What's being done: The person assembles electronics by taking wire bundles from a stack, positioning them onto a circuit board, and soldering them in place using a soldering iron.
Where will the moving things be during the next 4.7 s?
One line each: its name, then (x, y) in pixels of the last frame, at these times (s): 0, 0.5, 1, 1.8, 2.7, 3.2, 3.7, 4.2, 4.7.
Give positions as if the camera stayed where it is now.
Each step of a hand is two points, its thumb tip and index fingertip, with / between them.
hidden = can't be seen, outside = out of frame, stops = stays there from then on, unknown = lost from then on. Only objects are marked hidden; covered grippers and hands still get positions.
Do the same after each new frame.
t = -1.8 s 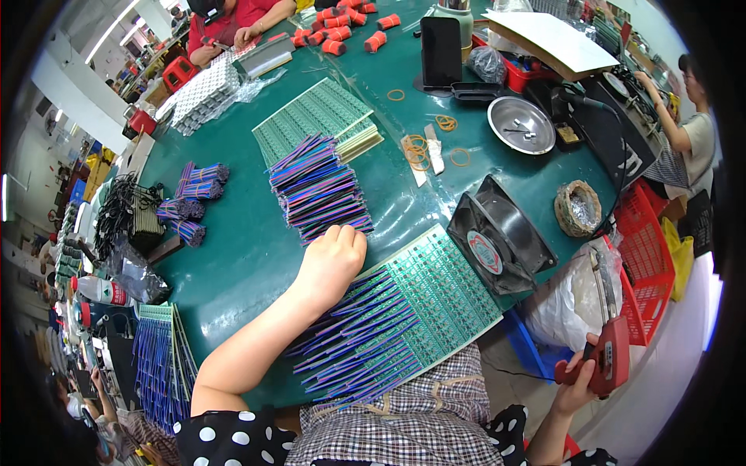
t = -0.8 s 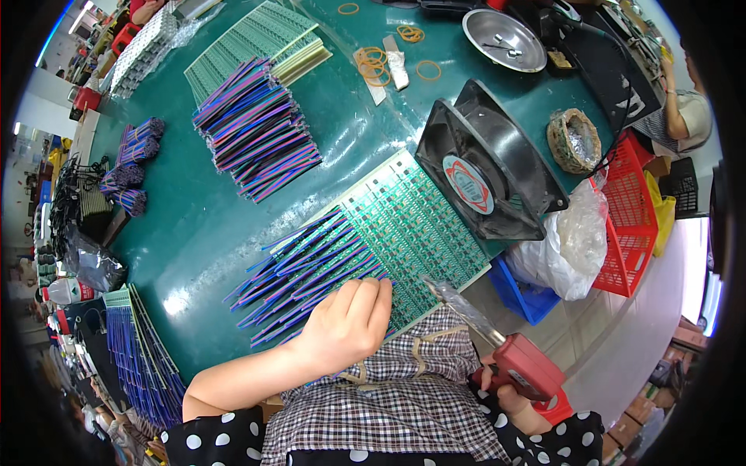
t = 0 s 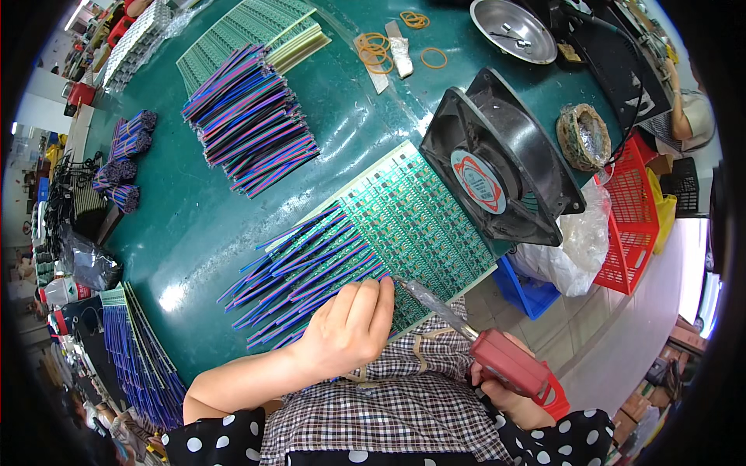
red soldering gun: (504, 358) (511, 359) (506, 363) (499, 365) (532, 338) (544, 235) (609, 287) hidden (618, 210)
left hand: (371, 303)/(385, 278) (370, 307)/(384, 278) (376, 305)/(384, 282) (373, 306)/(386, 280) (392, 310)/(393, 293) (408, 299)/(394, 276) (393, 274)/(392, 244) (378, 303)/(373, 275) (367, 347)/(356, 316)
right hand: (465, 379)/(486, 338) (468, 383)/(490, 340) (466, 388)/(485, 348) (460, 393)/(484, 347) (513, 363)/(508, 333) (510, 297)/(513, 278) (434, 252)/(418, 226) unknown

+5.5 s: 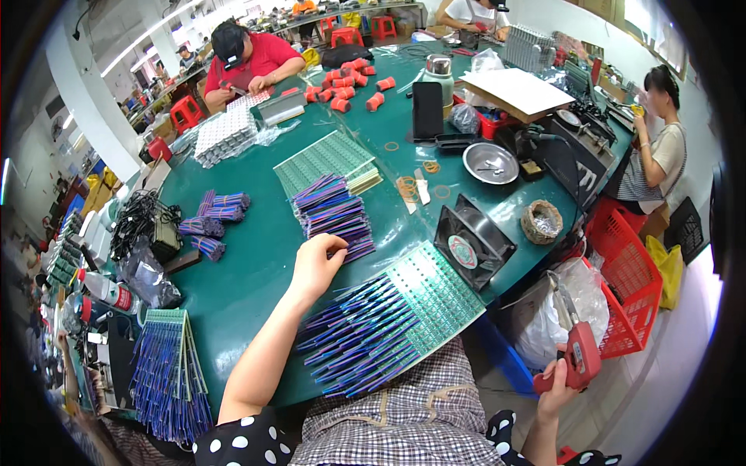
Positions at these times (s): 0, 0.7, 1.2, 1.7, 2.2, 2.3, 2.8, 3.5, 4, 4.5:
red soldering gun: (582, 349) (587, 341) (594, 338) (605, 358) (530, 387) (524, 390) (515, 389) (506, 403) (509, 407) (515, 404)
blue-pink-black wire strip: hidden (310, 269) (275, 289) (258, 261) (385, 317) (414, 327) stops
left hand: (343, 252)/(344, 245) (309, 254)/(307, 252) (274, 292)/(273, 280) (258, 262)/(262, 264) (407, 347)/(419, 331) stops
right hand: (561, 363)/(570, 347) (569, 354)/(581, 339) (577, 348)/(586, 334) (585, 371)/(594, 353) (507, 407)/(508, 382) (498, 411)/(503, 384) (489, 407)/(490, 395) (475, 427)/(492, 388) (476, 431)/(494, 393) (484, 428)/(496, 401)

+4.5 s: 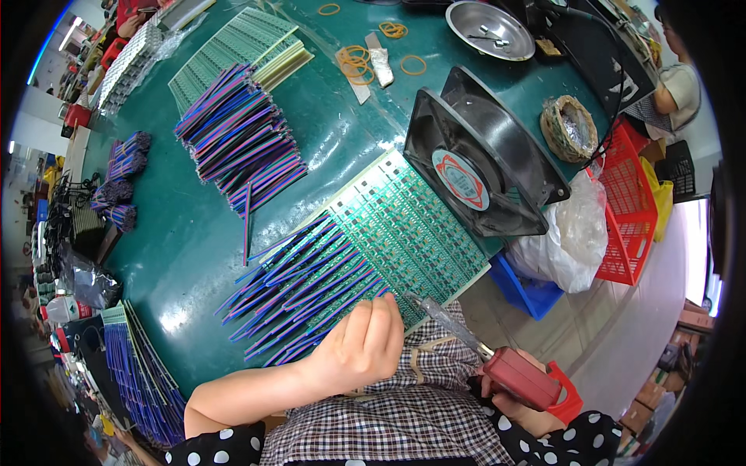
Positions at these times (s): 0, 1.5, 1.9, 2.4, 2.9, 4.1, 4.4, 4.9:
red soldering gun: (515, 374) (516, 361) (531, 339) (529, 336) (531, 350) (549, 234) (559, 279) (524, 373)
blue-pink-black wire strip: (247, 224) (247, 224) (247, 224) (246, 191) (408, 328) hidden hidden hidden
left hand: (374, 315)/(383, 296) (375, 315)/(383, 293) (388, 322)/(390, 300) (258, 204)/(245, 189) (381, 336)/(391, 324) (422, 311)/(410, 298) (424, 299)/(416, 292) (383, 330)/(395, 307)
right hand: (478, 403)/(493, 364) (473, 385)/(488, 353) (510, 364)/(506, 336) (512, 366)/(510, 331) (501, 380)/(510, 329) (517, 321)/(514, 303) (499, 315)/(493, 286) (491, 401)/(496, 361)

